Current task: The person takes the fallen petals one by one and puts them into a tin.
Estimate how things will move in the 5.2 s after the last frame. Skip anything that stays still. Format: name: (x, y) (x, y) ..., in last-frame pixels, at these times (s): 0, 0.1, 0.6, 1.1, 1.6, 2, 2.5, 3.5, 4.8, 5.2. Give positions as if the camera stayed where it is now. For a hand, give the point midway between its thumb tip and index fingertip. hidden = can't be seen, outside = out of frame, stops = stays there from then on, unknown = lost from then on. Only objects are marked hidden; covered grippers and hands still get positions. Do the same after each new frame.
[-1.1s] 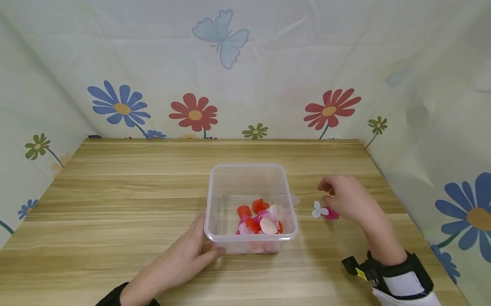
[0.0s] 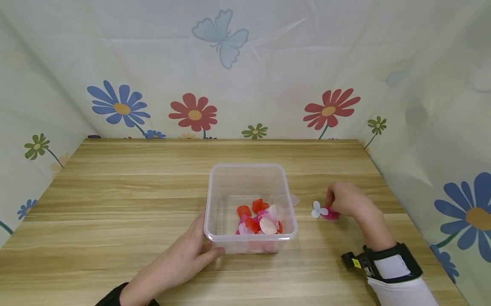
magenta petal: (332, 213) (332, 213) (331, 206) (323, 193) (305, 182) (286, 189) (271, 207) (278, 227) stops
magenta petal: (328, 216) (328, 216) (328, 216) (328, 216) (328, 216) hidden hidden hidden (325, 209) (324, 206)
right hand: (333, 204) (333, 204) (333, 201) (323, 189) (310, 182) (295, 192) (280, 205) (313, 191) (329, 203) (328, 201)

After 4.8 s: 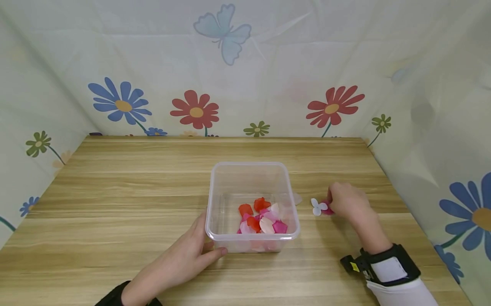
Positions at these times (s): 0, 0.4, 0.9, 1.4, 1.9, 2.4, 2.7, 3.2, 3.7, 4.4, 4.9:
magenta petal: (328, 208) (326, 205) (324, 199) (322, 198) (322, 195) (318, 192) (317, 183) (315, 184) (312, 185) (302, 182) (285, 195)
right hand: (331, 202) (331, 200) (329, 195) (328, 194) (327, 191) (325, 189) (325, 185) (321, 185) (317, 184) (309, 182) (293, 195)

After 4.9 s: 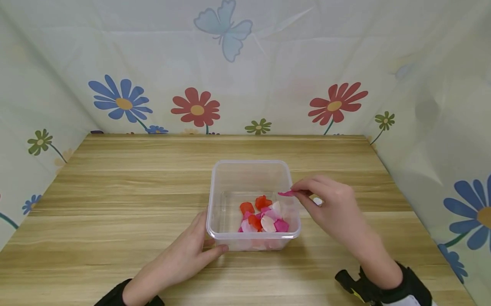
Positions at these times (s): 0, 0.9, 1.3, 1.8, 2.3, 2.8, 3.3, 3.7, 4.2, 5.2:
magenta petal: (287, 194) (268, 210) stops
translucent pale pink petal: hidden hidden hidden hidden (305, 205) (303, 201) (306, 184) (293, 190) (267, 205) (267, 205)
right hand: (295, 194) (305, 197) (308, 201) (307, 205) (309, 207) (311, 198) (316, 183) (303, 190) (292, 196) (309, 202)

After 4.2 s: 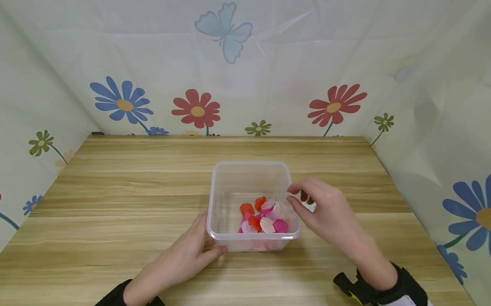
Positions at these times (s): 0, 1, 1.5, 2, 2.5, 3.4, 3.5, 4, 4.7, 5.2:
white three-lobed petal: (310, 205) (310, 205) (309, 207) (308, 209) (305, 198) (296, 178) (294, 178) (278, 192) (265, 211) (265, 211)
right hand: (292, 197) (309, 203) (309, 208) (310, 209) (308, 199) (304, 184) (301, 186) (287, 199) (300, 182) (300, 191)

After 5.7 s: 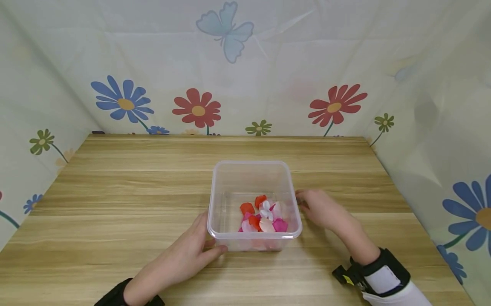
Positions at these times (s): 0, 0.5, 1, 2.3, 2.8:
translucent pale pink petal: (297, 198) (297, 200) (296, 201) (283, 206) (275, 208)
right hand: (298, 201) (301, 206) (308, 210) (288, 199) (280, 206)

